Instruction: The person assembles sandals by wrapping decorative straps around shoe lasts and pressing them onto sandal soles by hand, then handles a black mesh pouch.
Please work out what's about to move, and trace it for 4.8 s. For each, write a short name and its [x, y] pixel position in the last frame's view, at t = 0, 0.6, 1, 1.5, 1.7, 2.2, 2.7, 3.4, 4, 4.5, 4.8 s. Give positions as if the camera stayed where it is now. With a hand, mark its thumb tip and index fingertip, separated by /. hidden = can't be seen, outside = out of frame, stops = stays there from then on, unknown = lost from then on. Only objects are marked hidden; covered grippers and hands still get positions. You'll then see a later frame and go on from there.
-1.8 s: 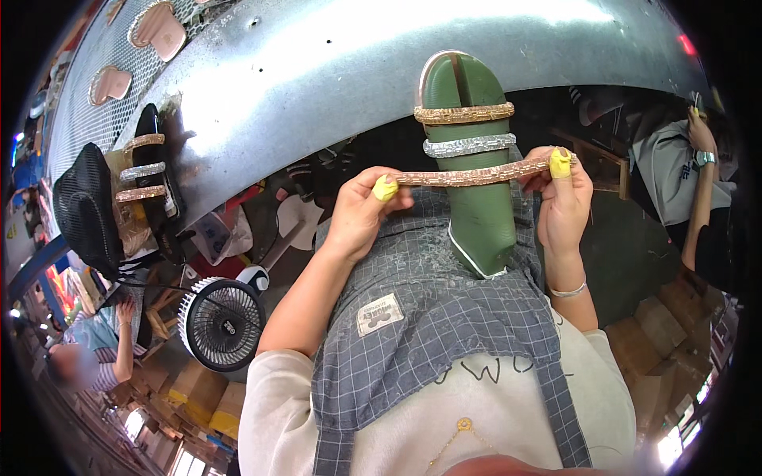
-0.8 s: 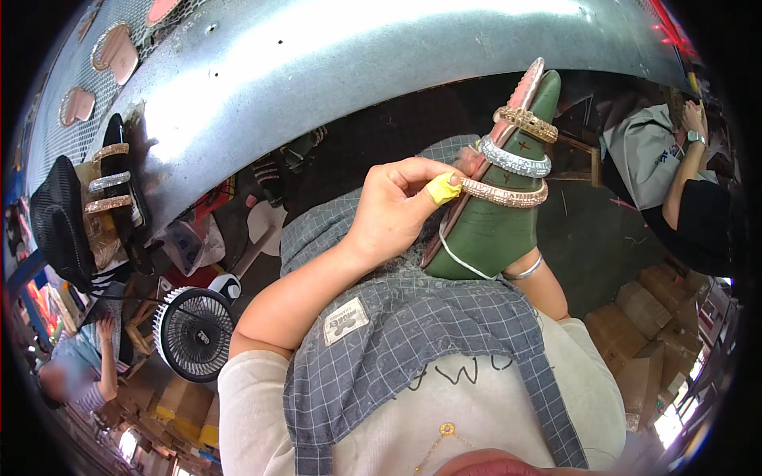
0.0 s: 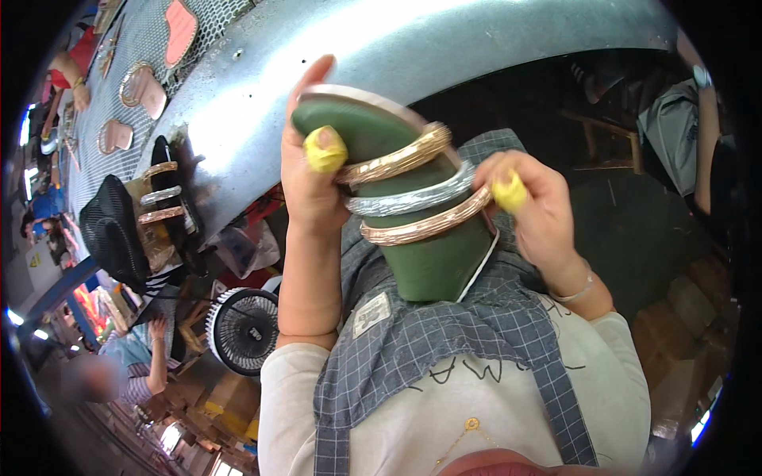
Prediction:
green shoe last: [405, 196] [371, 267] [365, 266] [302, 135] [287, 149] [404, 165] outside outside outside outside [562, 37]
pink sandal with metallic straps: [411, 121] [384, 235] [367, 225] [262, 143] [261, 156] [152, 114] outside stops
rose-gold strap: [429, 226] [439, 294] [423, 281] [380, 161] [384, 179] [147, 93] outside outside stops
pink sandal sole: [180, 32] [180, 32] [180, 32] [180, 32] [180, 32] [180, 32] [180, 32] [141, 54] [74, 61] [286, 166] [390, 171]
silver strap: hidden hidden outside outside outside outside outside outside [288, 19] [315, 47] [315, 47]
left hand: [324, 137]/[324, 66] [278, 213]/[323, 178] [289, 181]/[342, 177] [212, 140]/[292, 65] [211, 155]/[283, 68] [86, 156]/[132, 60] unknown
right hand: [503, 177]/[483, 185] [446, 273]/[414, 245] [446, 268]/[413, 197] [411, 236]/[377, 107] [403, 246]/[365, 122] [507, 247]/[439, 124] [572, 48]/outside outside outside [598, 31]/outside [599, 120]/[601, 60]

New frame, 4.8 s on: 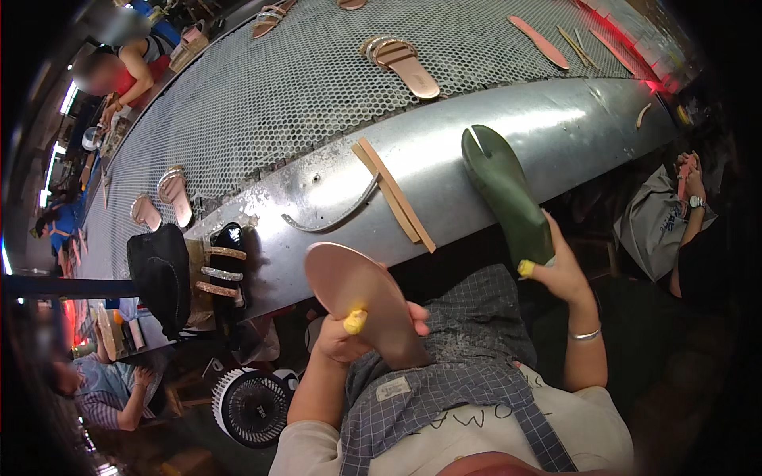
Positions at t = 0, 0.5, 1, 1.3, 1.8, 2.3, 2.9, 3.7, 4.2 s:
green shoe last: [508, 196] [331, 269] [316, 298] [333, 294] [447, 298] [452, 289] [450, 286] [450, 286] [482, 298]
pink sandal sole: [367, 303] [241, 241] [243, 261] [267, 256] [394, 254] [414, 245] [416, 239] [416, 239] [449, 259]
gold strap: [387, 193] [387, 193] [387, 193] [418, 125] [464, 104] [487, 98] [551, 129] [447, 257] [470, 280]
silver strap: [337, 219] [337, 219] [337, 219] [406, 192] [455, 176] [466, 174] stops
rose-gold strap: [399, 194] [399, 194] [399, 194] [426, 123] [496, 148] stops
left hand: [350, 301]/[397, 278] [268, 283]/[309, 217] [254, 301]/[305, 244] [277, 304]/[329, 244] [430, 313]/[473, 252] [439, 290]/[479, 260] [411, 286]/[413, 267] [406, 265]/[410, 259] [426, 278]/[437, 275]
right hand: [526, 262]/[535, 210] [467, 324]/[490, 308] [395, 234]/[379, 208] [439, 165]/[424, 139] [488, 131]/[489, 114] [518, 105]/[522, 98] [547, 177]/[535, 167] [493, 233]/[491, 242] [501, 240]/[483, 238]

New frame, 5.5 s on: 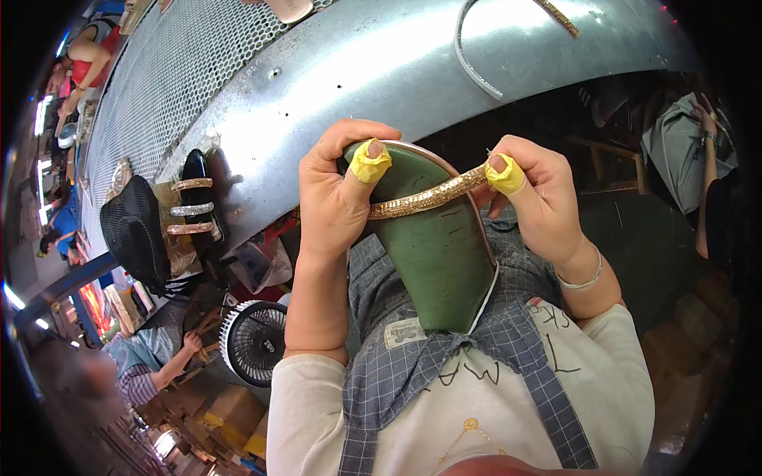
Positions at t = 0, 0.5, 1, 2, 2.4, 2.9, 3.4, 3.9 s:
green shoe last: [429, 238] [444, 267] [455, 180] [455, 180] [515, 206] [491, 200] [411, 238] [427, 262]
pink sandal sole: [458, 178] [435, 206] [398, 109] [398, 109] [483, 168] [439, 111] [422, 188] [419, 207]
gold strap: [429, 198] [457, 274] [445, 127] [445, 127] [515, 151] [482, 184] [388, 200] [427, 267]
silver strap: [460, 48] [460, 48] [441, 60] [460, 156] [511, 197] [491, 230] [412, 227] [439, 287]
left hand: [383, 146]/[389, 139] [431, 206]/[424, 180] [411, 108]/[395, 58] [406, 164]/[425, 169] [460, 197]/[463, 196] [420, 233]/[420, 84] [310, 171]/[336, 151] [370, 186]/[385, 175]
right hand: [491, 161]/[483, 184] [468, 227]/[403, 213] [482, 108]/[468, 74] [505, 133]/[486, 134] [499, 170]/[489, 159] [511, 151]/[490, 143] [467, 210]/[469, 214] [472, 250]/[415, 212]

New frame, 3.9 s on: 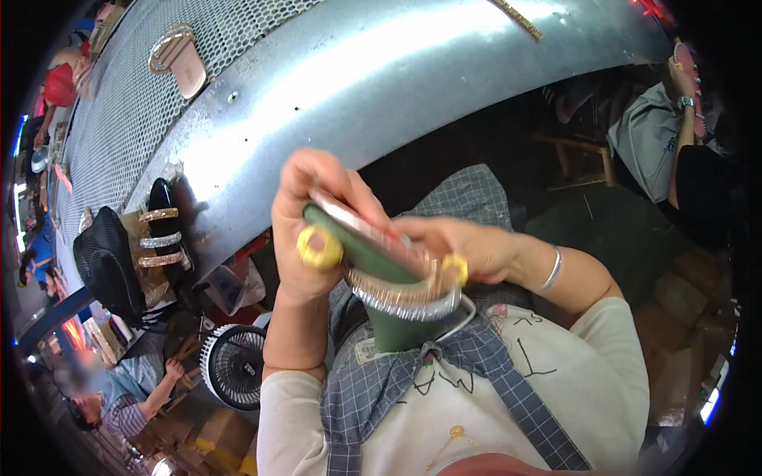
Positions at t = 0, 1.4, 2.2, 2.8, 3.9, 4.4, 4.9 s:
green shoe last: [393, 286] [444, 201] [515, 217] [519, 226] [366, 273] [355, 254] [343, 233]
pink sandal sole: [381, 232] [374, 135] [489, 179] [491, 190] [352, 224] [335, 295] [349, 277]
gold strap: [393, 292] [415, 152] [513, 141] [519, 132] [329, 234] [333, 339] [329, 318]
silver strap: [407, 311] [431, 180] [515, 186] [522, 179] [355, 257] [368, 346] [369, 330]
rose-gold strap: [517, 18] [449, 213] [516, 226] [519, 218] [374, 271] [393, 345] [403, 329]
left hand: [328, 222]/[344, 205] [403, 224]/[412, 227] [456, 242]/[461, 232] [458, 226]/[467, 218] [248, 233]/[281, 192] [282, 240]/[286, 247] [307, 220]/[335, 227]
right hand: [437, 271]/[379, 233] [470, 195]/[446, 199] [493, 218]/[469, 203] [479, 210]/[465, 201] [419, 250]/[426, 248] [401, 339]/[364, 274] [402, 259]/[375, 275]

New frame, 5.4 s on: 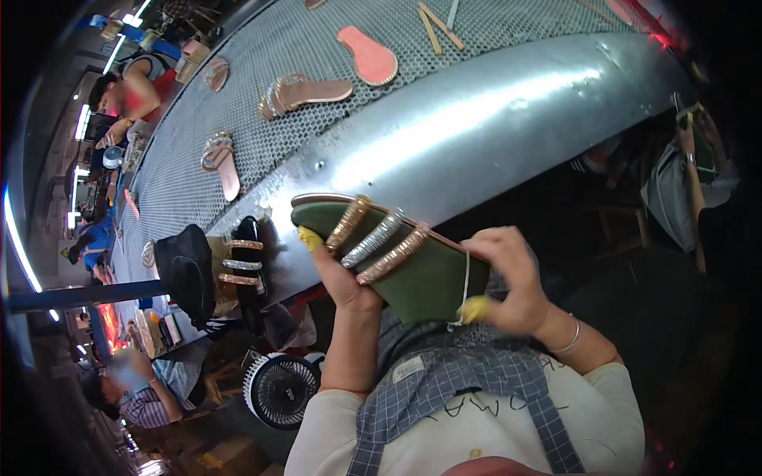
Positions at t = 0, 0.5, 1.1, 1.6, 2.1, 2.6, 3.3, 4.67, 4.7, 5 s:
green shoe last: [399, 262] [478, 200] [503, 206] [424, 290] [469, 142] [469, 142] [469, 142] [489, 131] [511, 139] [503, 161]
pink sandal sole: [393, 217] [417, 182] [450, 189] [261, 194] [334, 162] [342, 80] [386, 39] stops
gold strap: [346, 224] [423, 100] [465, 94] [187, 169] [313, 101] [314, 38] [365, 13] stops
silver strap: [373, 239] [444, 154] [471, 142] [204, 170] [313, 107] [339, 62] [369, 20] stops
rose-gold strap: [394, 256] [464, 199] [483, 185] [224, 166] [312, 118] [340, 72] [373, 27] stops
pink sandal sole: [368, 56] [368, 56] [368, 56] [368, 56] [368, 56] [368, 56] [313, 51] [303, 132] [320, 157] [394, 279]
gold strap: [429, 30] [429, 30] [429, 30] [429, 30] [429, 30] [411, 23] [525, 100] [543, 101] stops
rose-gold strap: [443, 26] [443, 26] [443, 26] [443, 26] [443, 26] [417, 15] [534, 86] [557, 98] stops
silver strap: [454, 12] [454, 12] [454, 12] [454, 12] [454, 12] [437, 6] [533, 65] [548, 69] stops
left hand: [305, 235]/[353, 207] [330, 219]/[371, 152] [422, 200]/[434, 160] [226, 201]/[260, 146] [309, 141]/[341, 125] [336, 67]/[344, 60] [328, 88]/[313, 85] [297, 164]/[292, 147] [299, 182]/[298, 160] [381, 265]/[423, 239]
right hand: [459, 301]/[465, 239] [508, 285]/[430, 238] [511, 270]/[461, 229] [473, 335]/[443, 266] [476, 115]/[473, 84] [426, 43]/[426, 18] [558, 127]/[551, 95] [524, 174]/[518, 134] [526, 176]/[521, 134] [544, 224]/[545, 172]

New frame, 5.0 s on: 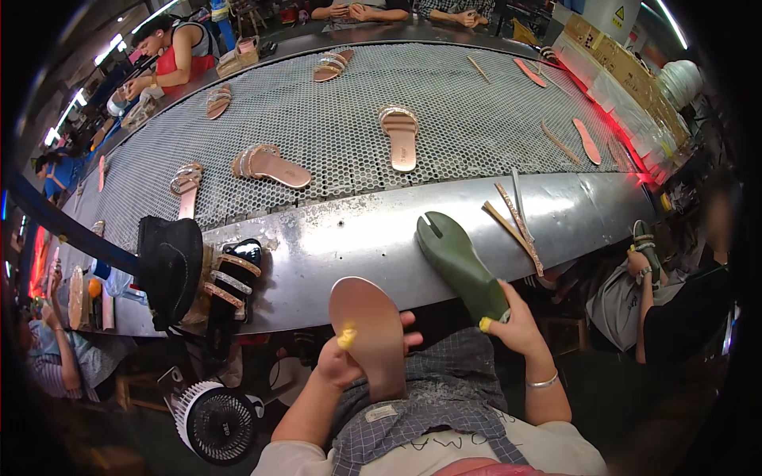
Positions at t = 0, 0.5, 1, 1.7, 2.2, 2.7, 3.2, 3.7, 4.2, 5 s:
green shoe last: [462, 268] [395, 294] [420, 297] [452, 339] [456, 336] [457, 334] [454, 331] [457, 338] [455, 324] [452, 331]
pink sandal sole: [371, 337] [336, 258] [382, 276] [430, 293] [435, 288] [435, 287] [433, 283] [436, 292] [435, 286] [431, 294]
gold strap: [506, 225] [506, 225] [506, 225] [501, 219] [486, 214] [478, 217] [487, 167] [486, 193] [490, 362] [488, 375]
rose-gold strap: [518, 224] [518, 224] [518, 224] [517, 212] [498, 200] [495, 234] stops
silver strap: [519, 199] [519, 199] [519, 199] [524, 202] [499, 181] [492, 183] [492, 183] [484, 206] [495, 206] [495, 206]
left hand: [353, 326]/[389, 314] [394, 301]/[409, 266] [370, 258]/[414, 248] [446, 337]/[476, 318] [448, 335]/[478, 308] [449, 337]/[478, 305] [446, 337]/[475, 303] [447, 340]/[477, 309] [441, 331]/[471, 308] [436, 340]/[471, 316]
right hand: [484, 322]/[494, 282] [447, 361]/[440, 329] [460, 337]/[459, 337] [531, 242]/[534, 231] [520, 227]/[517, 221] [509, 233]/[509, 228] [506, 187]/[509, 177] [509, 206]/[508, 199] [480, 350]/[458, 351] [471, 359]/[458, 365]

